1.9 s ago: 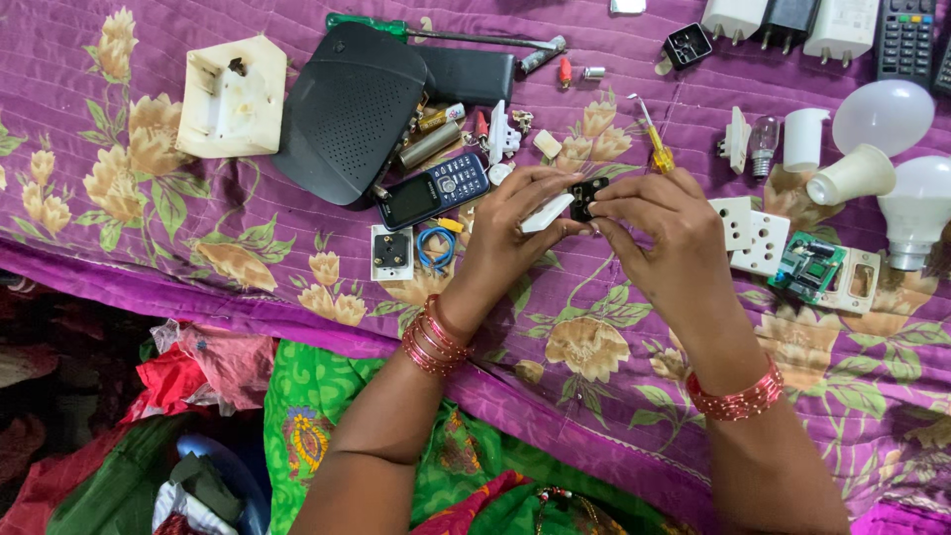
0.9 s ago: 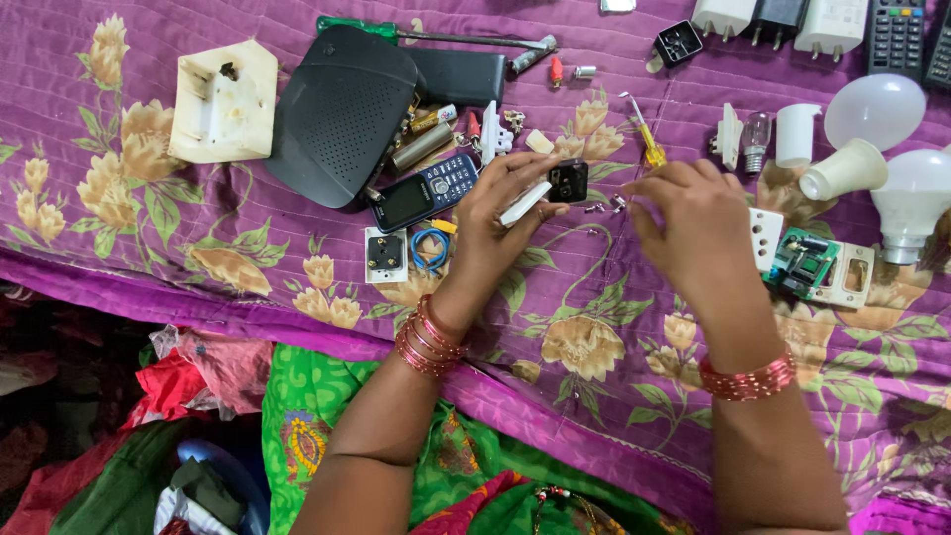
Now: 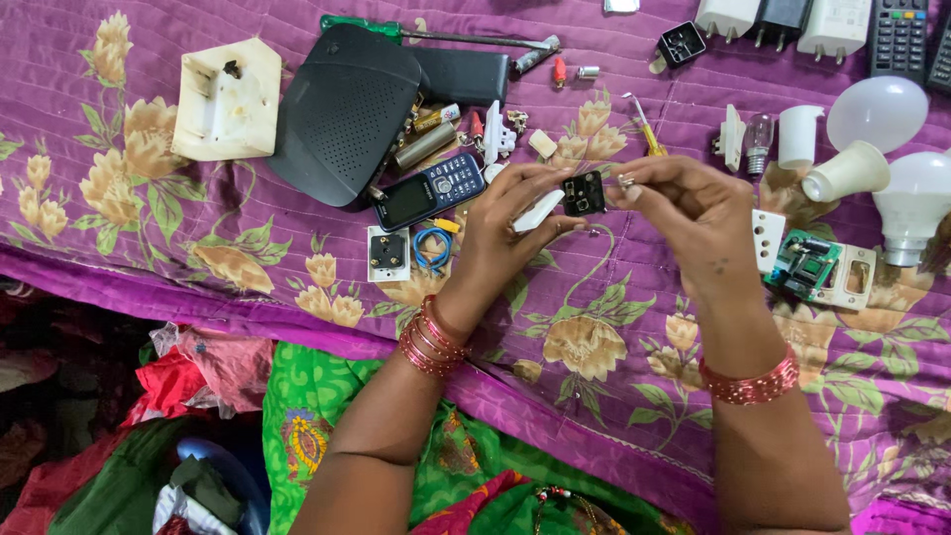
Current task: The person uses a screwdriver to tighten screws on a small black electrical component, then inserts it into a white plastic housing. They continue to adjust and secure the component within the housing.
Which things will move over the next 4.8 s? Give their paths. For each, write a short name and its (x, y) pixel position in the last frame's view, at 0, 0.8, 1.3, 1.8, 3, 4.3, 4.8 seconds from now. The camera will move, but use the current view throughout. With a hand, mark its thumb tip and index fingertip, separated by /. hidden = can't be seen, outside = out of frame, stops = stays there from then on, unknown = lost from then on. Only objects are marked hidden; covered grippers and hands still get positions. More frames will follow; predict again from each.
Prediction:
white plastic socket faceplate: (538, 210) (543, 212) (548, 216) (546, 214) (531, 205) (522, 190) (550, 200)
small black socket base: (584, 193) (587, 196) (590, 203) (587, 200) (589, 194) (592, 194) (556, 215)
small metal terminal contact: (626, 181) (603, 183) hidden hidden hidden hidden hidden
left hand: (575, 228)/(569, 170) (580, 228)/(573, 172) (583, 234)/(581, 180) (580, 230)/(576, 177) (575, 226)/(568, 163) (492, 152)/(545, 135) (541, 177)/(577, 150)
right hand: (633, 190)/(628, 175) (624, 192)/(611, 184) (631, 196)/(604, 190) (618, 202)/(605, 191) (600, 218)/(608, 167) (594, 223)/(621, 174) (557, 235)/(562, 190)

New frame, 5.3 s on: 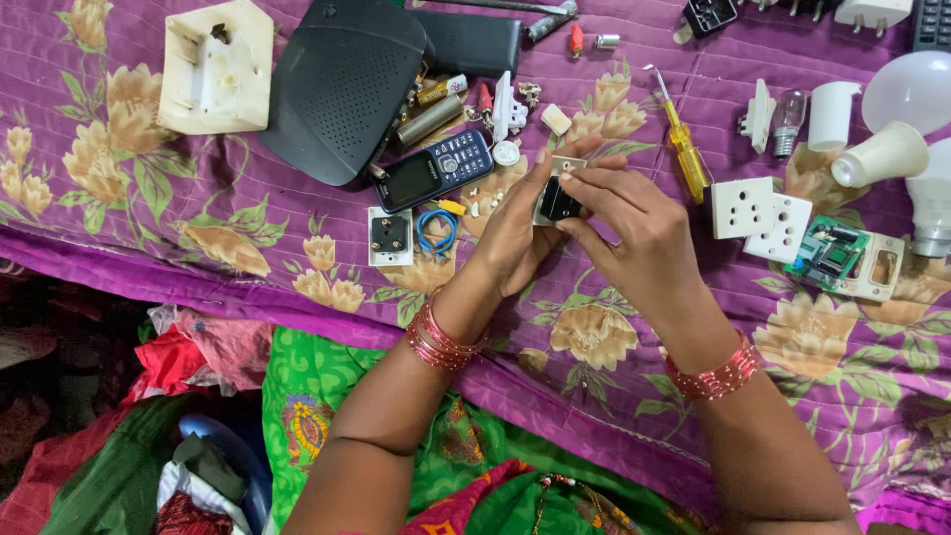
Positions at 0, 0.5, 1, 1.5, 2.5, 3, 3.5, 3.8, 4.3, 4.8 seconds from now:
white plastic socket faceplate: (556, 187) (557, 188) (553, 189) (593, 181) (590, 176) (563, 177) (570, 180) (567, 180) (566, 169) (522, 151)
small black socket base: (560, 199) (562, 202) (557, 195) hidden hidden (610, 173) (610, 180) (588, 181) (646, 160) (618, 169)
left hand: (543, 151)/(599, 138) (554, 162)/(602, 135) (533, 151)/(594, 131) (597, 202)/(591, 118) (594, 205)/(576, 118) (548, 162)/(593, 137) (556, 160)/(598, 156) (552, 156)/(610, 149) (540, 152)/(593, 126) (494, 132)/(550, 98)
right hand: (563, 223)/(567, 179) (564, 219)/(578, 178) (560, 216)/(582, 177) (585, 195)/(603, 143) (596, 196)/(596, 148) (600, 200)/(611, 141) (592, 210)/(625, 157) (583, 211)/(603, 160) (626, 191)/(672, 146) (611, 200)/(631, 146)

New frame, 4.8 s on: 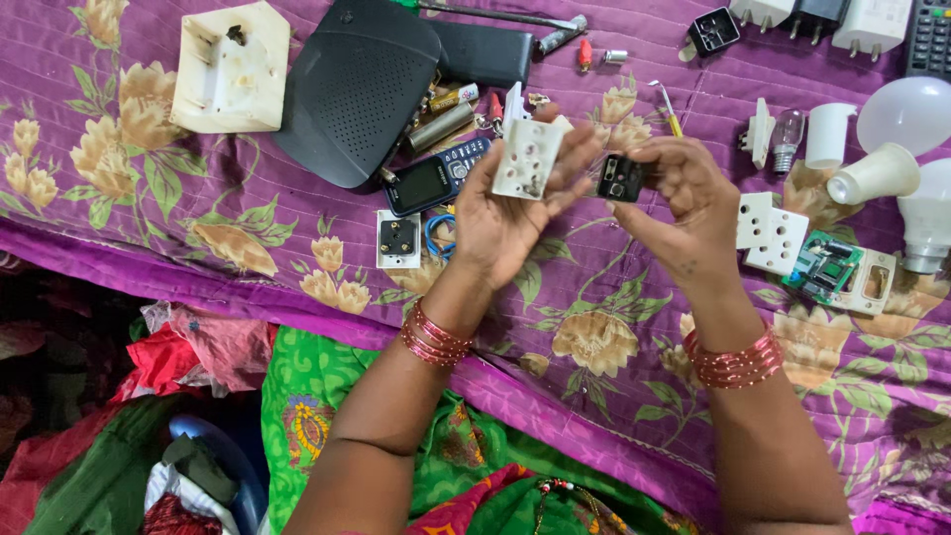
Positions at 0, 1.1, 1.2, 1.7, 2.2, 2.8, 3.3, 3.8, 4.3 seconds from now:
white plastic socket faceplate: (528, 159) (566, 176) (565, 176) (574, 180) (584, 186) (587, 187) (579, 183) stops
left hand: (501, 140)/(556, 108) (544, 158)/(592, 130) (544, 159)/(591, 130) (553, 166)/(596, 130) (568, 169)/(605, 134) (575, 173)/(606, 138) (562, 170)/(597, 131) (562, 169)/(595, 132) (556, 166)/(589, 129)
right hand: (613, 209)/(634, 157) (594, 201)/(607, 209) (632, 177)/(642, 188) (646, 183)/(649, 191) (652, 178)/(662, 193) (640, 189)/(649, 199) (628, 205)/(648, 151) (631, 202)/(638, 170) (633, 201)/(637, 172)

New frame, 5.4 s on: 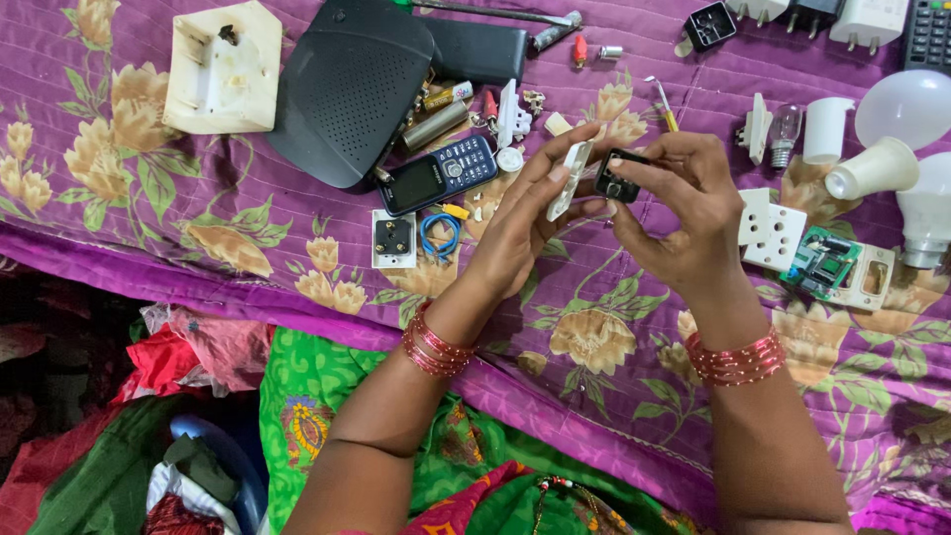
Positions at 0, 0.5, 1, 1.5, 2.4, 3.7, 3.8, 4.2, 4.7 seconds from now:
white plastic socket faceplate: (569, 180) (581, 169) (565, 178) (574, 159) (585, 186) (587, 170) (587, 170) (564, 158) (525, 227)
small black socket base: (623, 175) (618, 172) (624, 166) (592, 191) (587, 208) (589, 186) (589, 185) (573, 172) (531, 230)
left hand: (560, 169)/(591, 130) (574, 184)/(597, 144) (555, 172)/(583, 135) (572, 176)/(581, 121) (561, 173)/(612, 175) (585, 195)/(597, 167) (585, 193)/(594, 164) (568, 167)/(578, 153) (517, 221)/(534, 222)
right hand: (616, 200)/(620, 162) (612, 198)/(614, 166) (611, 193)/(625, 162) (584, 216)/(616, 184) (570, 223)/(596, 191) (579, 213)/(598, 171) (578, 211)/(601, 167) (562, 192)/(570, 144) (529, 246)/(536, 209)

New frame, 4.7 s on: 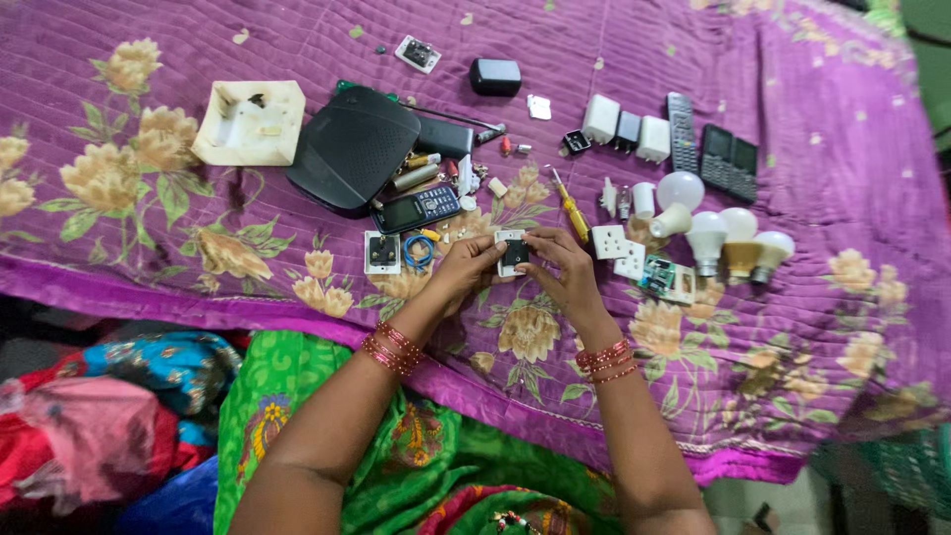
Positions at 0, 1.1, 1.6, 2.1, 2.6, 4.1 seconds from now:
white plastic socket faceplate: (510, 251) (528, 229) (544, 208) (561, 198) (556, 186) (540, 174)
small black socket base: (516, 253) (533, 232) (549, 218) (564, 204) (563, 197) (599, 183)
left hand: (502, 246)/(518, 246) (528, 223)/(539, 218) (550, 208)/(558, 201) (549, 197)/(572, 186) (558, 218)/(551, 194) (545, 188)/(548, 156)
right hand: (514, 267)/(519, 233) (548, 253)/(553, 200) (538, 237)/(540, 182) (559, 223)/(561, 167) (565, 219)/(576, 174) (576, 198)/(600, 148)

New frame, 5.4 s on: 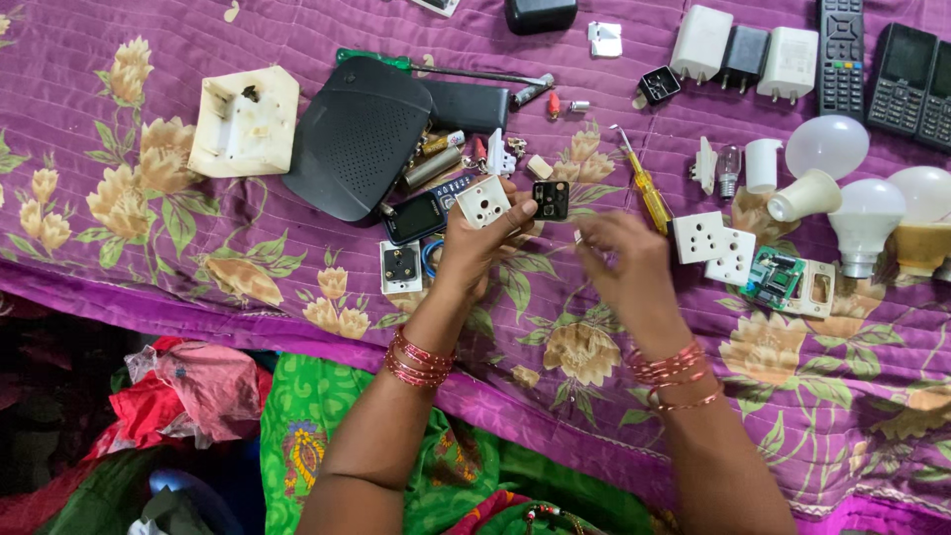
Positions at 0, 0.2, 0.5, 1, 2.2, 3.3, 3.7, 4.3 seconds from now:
white plastic socket faceplate: (484, 202) (491, 205) (510, 214) (517, 219) (521, 219) (548, 213) (544, 220) (541, 224)
small black socket base: (550, 201) (558, 204) (575, 214) (580, 217) (585, 213) (568, 223) (558, 224) (554, 226)
small metal terminal contact: (578, 236) (605, 211) (593, 208) hidden hidden hidden hidden hidden
left hand: (528, 208)/(514, 192) (535, 212)/(520, 196) (555, 224)/(538, 204) (563, 227)/(546, 210) (504, 191)/(538, 191) (557, 215)/(558, 168) (545, 208)/(562, 173) (538, 202)/(569, 183)
right hand: (569, 241)/(567, 221) (604, 223)/(616, 196) (601, 225)/(601, 203) (598, 215)/(599, 198) (577, 238)/(589, 180) (555, 228)/(571, 187) (551, 236)/(564, 193) (541, 239)/(553, 195)

